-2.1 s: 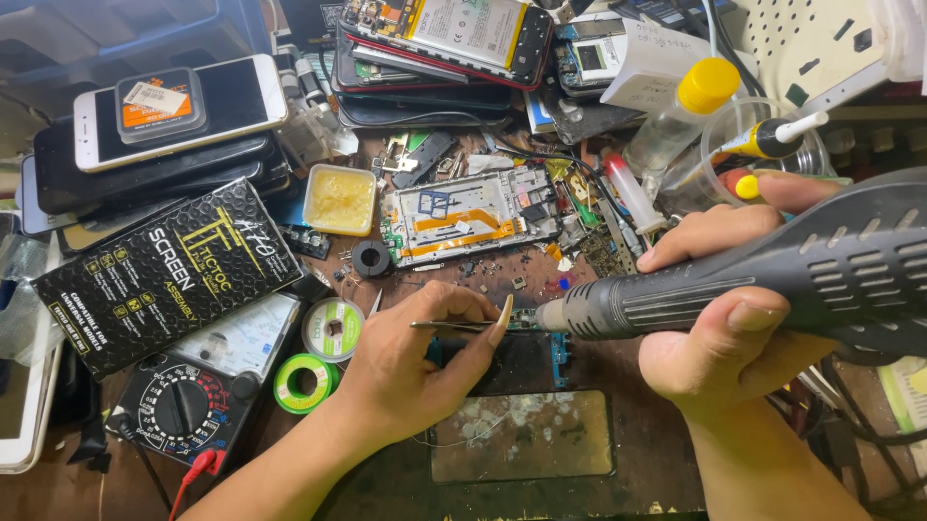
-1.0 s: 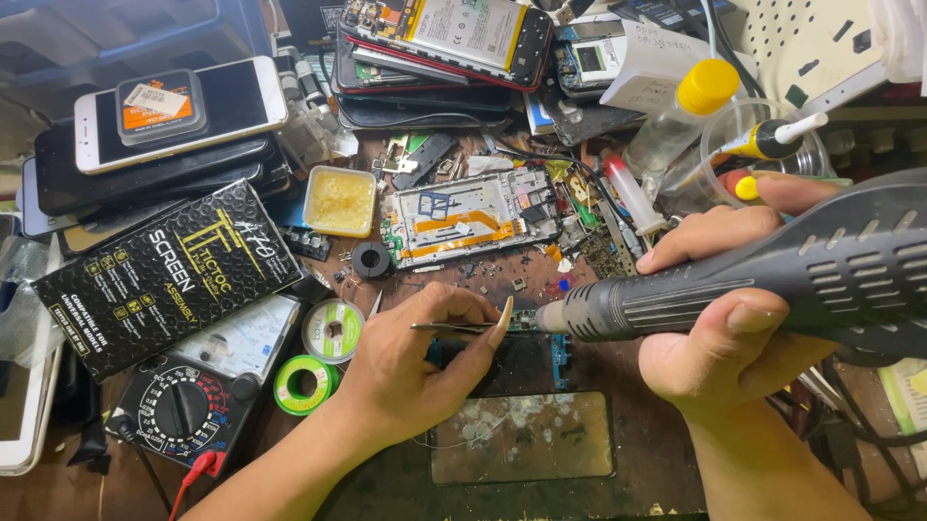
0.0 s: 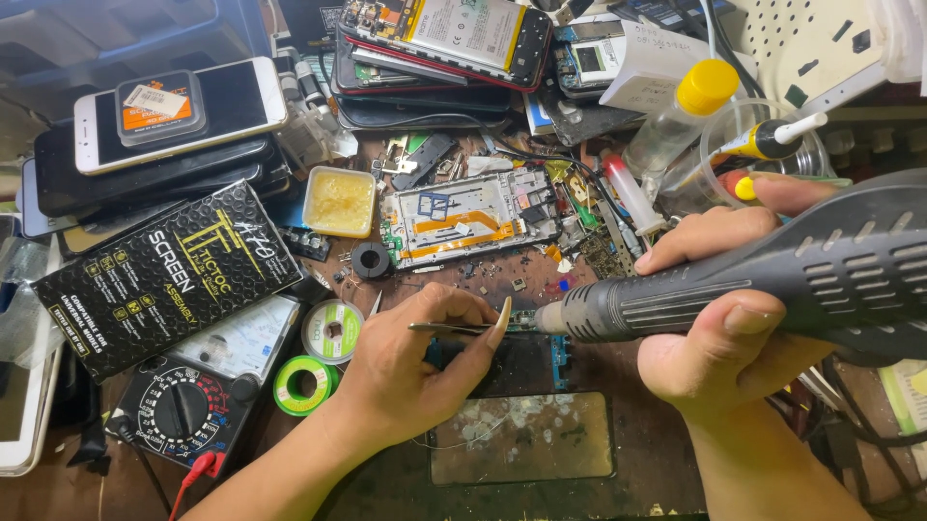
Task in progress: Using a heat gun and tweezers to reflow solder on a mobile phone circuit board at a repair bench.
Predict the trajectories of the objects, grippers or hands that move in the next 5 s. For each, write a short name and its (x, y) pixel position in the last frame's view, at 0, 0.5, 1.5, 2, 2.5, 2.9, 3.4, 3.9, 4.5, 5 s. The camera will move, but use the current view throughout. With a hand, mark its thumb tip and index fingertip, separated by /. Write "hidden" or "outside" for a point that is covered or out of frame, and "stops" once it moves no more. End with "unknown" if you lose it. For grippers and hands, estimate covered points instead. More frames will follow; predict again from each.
right hand: (747, 292)/(661, 291) (750, 294)/(659, 289) (752, 296)/(655, 286) (760, 299)/(661, 280) (753, 294)/(656, 288) (745, 291)/(654, 289) (739, 290)/(652, 287) (730, 294)/(643, 280) stops

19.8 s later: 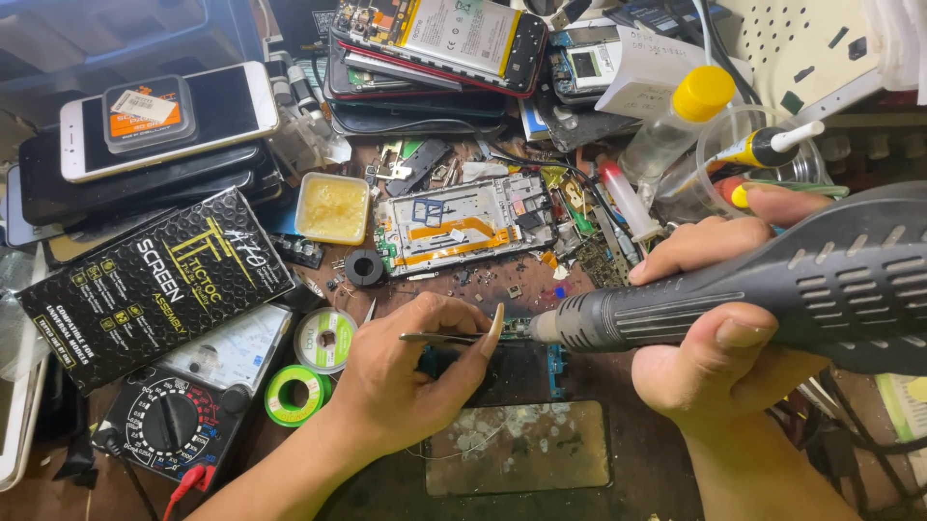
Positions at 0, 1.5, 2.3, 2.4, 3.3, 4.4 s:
black heat gun: (749, 295) (756, 298) (764, 302) (767, 303) (753, 297) (749, 298)
right hand: (741, 307)/(647, 288) (744, 310)/(657, 289) (756, 315)/(656, 296) (758, 314)/(660, 298) (762, 302)/(662, 284) (742, 314)/(649, 291)

